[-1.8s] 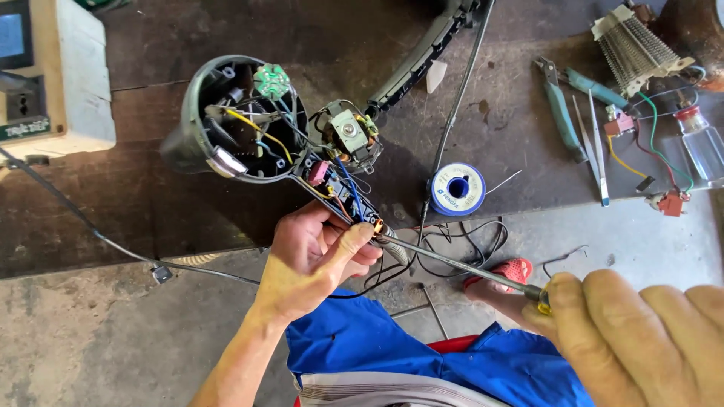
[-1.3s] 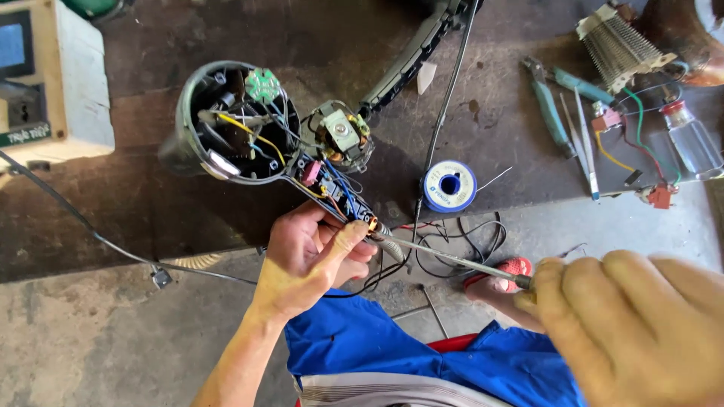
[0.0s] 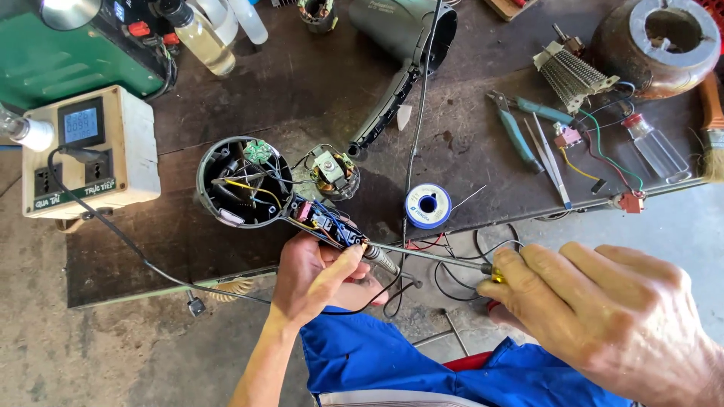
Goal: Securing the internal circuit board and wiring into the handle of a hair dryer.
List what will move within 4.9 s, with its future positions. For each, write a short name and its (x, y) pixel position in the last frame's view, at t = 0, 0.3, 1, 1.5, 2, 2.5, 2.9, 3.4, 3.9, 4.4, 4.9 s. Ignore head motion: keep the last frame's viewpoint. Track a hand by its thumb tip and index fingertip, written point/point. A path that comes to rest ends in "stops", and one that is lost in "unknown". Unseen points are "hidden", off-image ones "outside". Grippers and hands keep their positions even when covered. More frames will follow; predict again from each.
long screwdriver with yellow handle: (477, 267) (477, 266) (474, 284) (463, 273) (459, 260) (457, 256) (463, 260) (463, 259) (470, 255) (466, 242) (472, 253)
left hand: (364, 248)/(360, 254) (364, 248)/(359, 254) (364, 253)/(364, 256) (363, 251)/(364, 254) (363, 249)/(365, 261) (360, 248)/(361, 263) (358, 246)/(362, 251) (363, 246)/(363, 249) (364, 245)/(365, 255) (360, 247)/(365, 249) (358, 246)/(358, 239)
right hand: (475, 306)/(510, 262) (479, 300)/(511, 264) (468, 304)/(524, 296) (477, 285)/(489, 253) (446, 299)/(490, 246) (458, 315)/(493, 257) (466, 295)/(513, 255) (462, 262)/(513, 266) (471, 238)/(497, 245) (463, 258)/(505, 239) (466, 287)/(511, 244)

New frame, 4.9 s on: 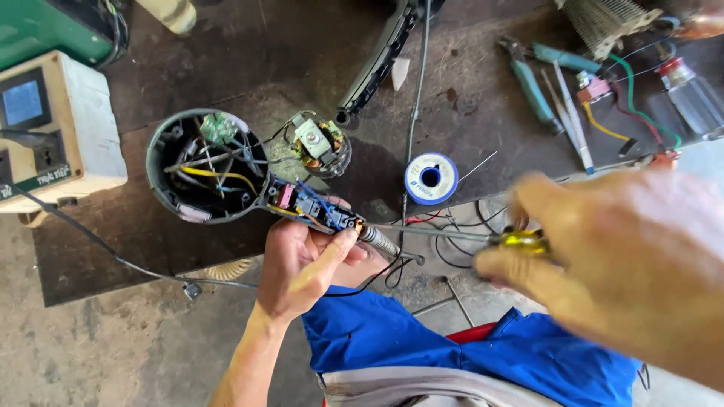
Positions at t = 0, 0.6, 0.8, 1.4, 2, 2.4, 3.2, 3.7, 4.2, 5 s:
long screwdriver with yellow handle: (486, 237) (482, 234) (486, 237) (485, 239) (490, 252) (489, 256) (489, 281) (493, 278) (484, 280) (465, 284)
left hand: (356, 234)/(356, 225) (354, 228)/(353, 236) (355, 232)/(354, 238) (354, 231)/(351, 219) (360, 234)/(357, 231) (359, 235)/(358, 234) (355, 238)/(357, 245) (356, 238)/(355, 246) (355, 237)/(355, 243) (351, 233)/(349, 239)
right hand: (480, 277)/(532, 226) (478, 263)/(527, 225) (492, 258)/(528, 227) (476, 264)/(535, 233) (475, 257)/(522, 226) (470, 262)/(525, 234) (496, 310)/(511, 267) (492, 305)/(518, 265) (501, 295)/(506, 275) (501, 299)/(488, 276)

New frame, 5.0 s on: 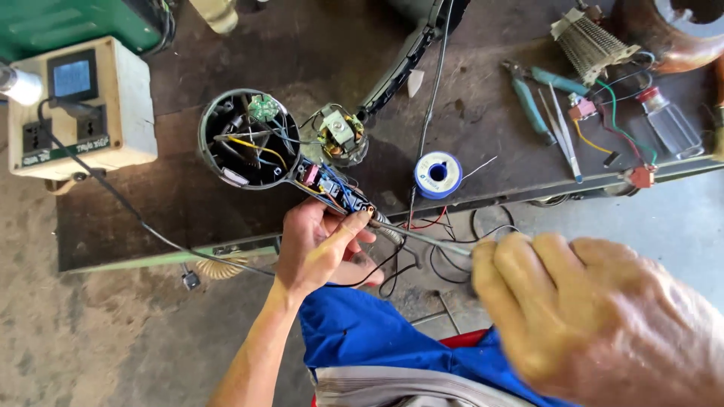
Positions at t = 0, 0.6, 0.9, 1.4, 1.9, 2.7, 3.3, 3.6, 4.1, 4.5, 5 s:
open grey hair dryer body with wiring: (277, 159) (278, 155) (275, 154) (283, 158) (279, 160) (275, 166) (280, 156) (280, 154) (291, 138) (287, 137) (282, 135)
long screwdriver with yellow handle: (473, 254) (488, 253) (489, 251) (638, 141) (584, 96) (521, 108) stops
left hand: (369, 214)/(365, 221) (371, 212)/(368, 210) (370, 210)/(367, 210) (374, 212)/(366, 232) (351, 202)/(356, 187) (350, 218)/(357, 205) (353, 210)/(350, 193) (347, 212)/(340, 190) (345, 215)/(336, 184) (343, 216)/(333, 189) (341, 213)/(332, 189)
right hand: (506, 258)/(494, 241) (476, 261)/(517, 233) (475, 260)/(525, 245) (649, 181)/(663, 171) (601, 132)/(615, 109) (397, 247)/(399, 225) (382, 234)/(390, 222) (378, 234)/(386, 221) (377, 225)/(382, 213) (347, 187)/(347, 191) (347, 186)/(344, 190)

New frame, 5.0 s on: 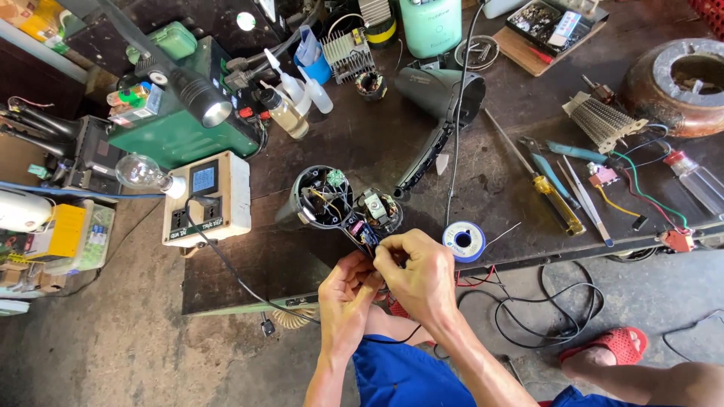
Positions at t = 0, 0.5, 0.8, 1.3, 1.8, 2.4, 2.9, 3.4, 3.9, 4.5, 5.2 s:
open grey hair dryer body with wiring: (335, 213) (336, 212) (334, 212) (339, 213) (336, 214) (327, 232) (327, 236) (326, 237) (330, 243) stops
left hand: (380, 272)/(375, 252) (382, 268)/(374, 242) (383, 264)/(378, 248) (382, 264)/(377, 243) (379, 273)/(372, 247) (378, 281)/(370, 247) (375, 283)/(357, 239) (376, 283)/(349, 238) (376, 287)/(357, 262) (379, 287)/(355, 247) (377, 284)/(343, 238)
right hand: (384, 250)/(382, 253) (378, 245)/(381, 252) (383, 245)/(384, 251) (401, 260)/(418, 280) (375, 270)/(367, 257) (382, 262)/(382, 248) (380, 263)/(373, 255) (380, 261)/(377, 264) (374, 257)/(372, 254) (380, 262)/(371, 260) (394, 271)/(384, 259)

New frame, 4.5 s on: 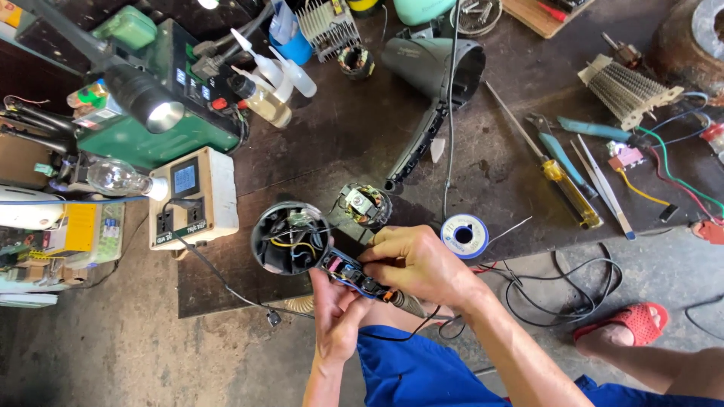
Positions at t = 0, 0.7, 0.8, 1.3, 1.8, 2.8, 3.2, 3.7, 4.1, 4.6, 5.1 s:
open grey hair dryer body with wiring: (315, 251) (316, 249) (317, 249) (316, 250) (316, 249) (322, 242) (302, 234) (308, 243) (308, 235) (316, 219) (309, 227)
left hand: (370, 293)/(343, 250) (369, 290)/(331, 240) (369, 291)/(330, 239) (368, 291)/(332, 241) (370, 292)/(337, 243) (368, 293)/(348, 261) (347, 284)/(327, 234) (353, 293)/(331, 248) (356, 285)/(335, 245) (354, 283)/(335, 256) (350, 278)/(342, 269)
right hand: (368, 268)/(359, 266) (384, 279)/(372, 266) (381, 285)/(372, 265) (380, 279)/(374, 267) (377, 275)/(385, 275) (380, 271)/(380, 269) (376, 286)/(378, 268) (500, 311)/(492, 307) (417, 328)/(416, 319) (370, 283)/(363, 275) (372, 284)/(364, 276)

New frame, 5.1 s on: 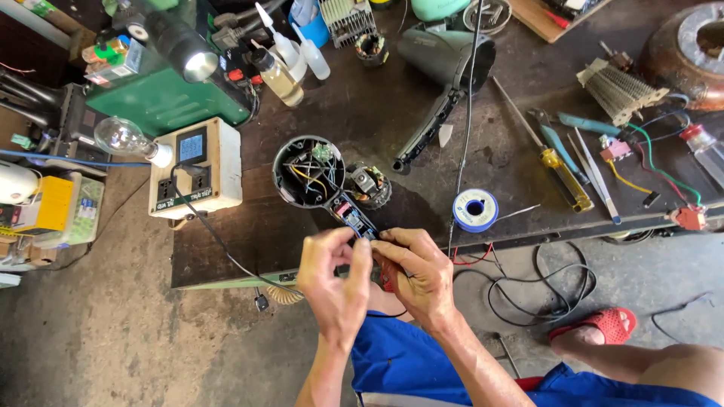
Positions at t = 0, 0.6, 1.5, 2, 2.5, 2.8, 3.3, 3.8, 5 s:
left hand: (363, 241)/(355, 233) (371, 238)/(337, 205) (359, 238)/(351, 228) (354, 236)/(351, 241) (355, 233)/(347, 229) (354, 239)/(348, 236) (354, 243)/(353, 239) (351, 241)/(344, 239) (354, 249)/(360, 251)

